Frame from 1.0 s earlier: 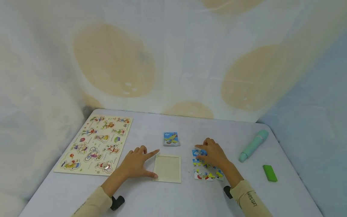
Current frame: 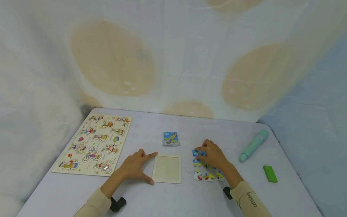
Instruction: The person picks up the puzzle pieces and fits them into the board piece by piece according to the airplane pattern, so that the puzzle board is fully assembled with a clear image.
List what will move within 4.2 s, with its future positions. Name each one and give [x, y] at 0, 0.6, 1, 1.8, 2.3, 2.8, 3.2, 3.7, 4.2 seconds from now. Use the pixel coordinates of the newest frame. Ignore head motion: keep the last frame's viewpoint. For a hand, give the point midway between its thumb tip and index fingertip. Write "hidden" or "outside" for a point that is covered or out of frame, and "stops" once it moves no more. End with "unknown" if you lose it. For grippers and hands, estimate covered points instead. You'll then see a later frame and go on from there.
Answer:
blue corner puzzle piece with cloud: [196, 153] [197, 153] [196, 153] [184, 156] [169, 161] [164, 162] [163, 161] stops
right hand: [196, 154] [196, 154] [195, 155] [184, 158] [169, 163] [165, 164] [164, 170] [161, 167] [162, 165]

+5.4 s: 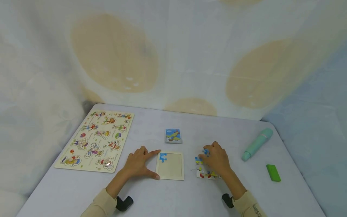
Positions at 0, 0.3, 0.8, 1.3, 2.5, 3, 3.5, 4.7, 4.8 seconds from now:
blue sky edge puzzle piece: [207, 152] [208, 151] [208, 151] [207, 151] [206, 149] [201, 151] [196, 153] [177, 157] [176, 157]
right hand: [202, 153] [207, 152] [209, 152] [208, 152] [206, 151] [201, 153] [195, 154] [177, 158] [177, 158]

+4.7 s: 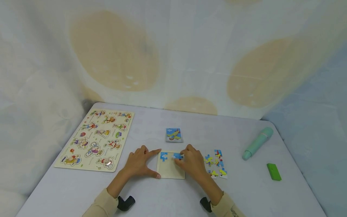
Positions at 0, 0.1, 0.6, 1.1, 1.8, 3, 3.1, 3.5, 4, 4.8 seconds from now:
right hand: [178, 158] [177, 157] [173, 157] [173, 158] [170, 161] [182, 159] [185, 159] [194, 158] [210, 156] [219, 154]

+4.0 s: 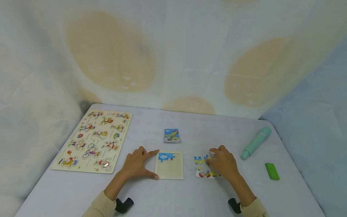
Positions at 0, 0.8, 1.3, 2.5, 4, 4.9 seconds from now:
blue corner puzzle piece with red tail: [217, 153] [217, 153] [217, 153] [212, 153] [184, 155] [177, 156]
right hand: [209, 156] [217, 154] [218, 154] [212, 154] [184, 156] [177, 156]

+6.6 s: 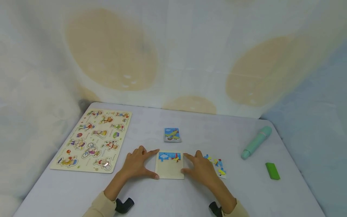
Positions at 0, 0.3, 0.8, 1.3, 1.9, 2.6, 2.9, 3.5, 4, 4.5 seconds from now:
blue and yellow edge puzzle piece: [198, 158] [198, 158] [198, 159] [199, 159] [198, 159] [181, 159] [173, 160] [163, 163] stops
right hand: [183, 163] [193, 163] [199, 161] [200, 160] [199, 160] [182, 160] [173, 161] [163, 163] [163, 165] [161, 172]

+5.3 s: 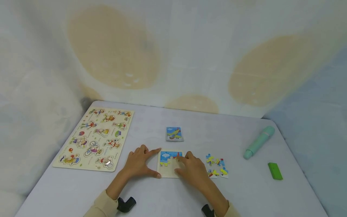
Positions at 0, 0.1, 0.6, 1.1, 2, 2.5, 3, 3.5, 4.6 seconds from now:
yellow airplane body puzzle piece: [210, 159] [210, 159] [210, 159] [210, 159] [210, 159] [211, 159] [211, 160] [211, 158] [189, 161]
right hand: [177, 164] [182, 163] [201, 158] [210, 160] [211, 161] [211, 161] [212, 161] [210, 160] [189, 163]

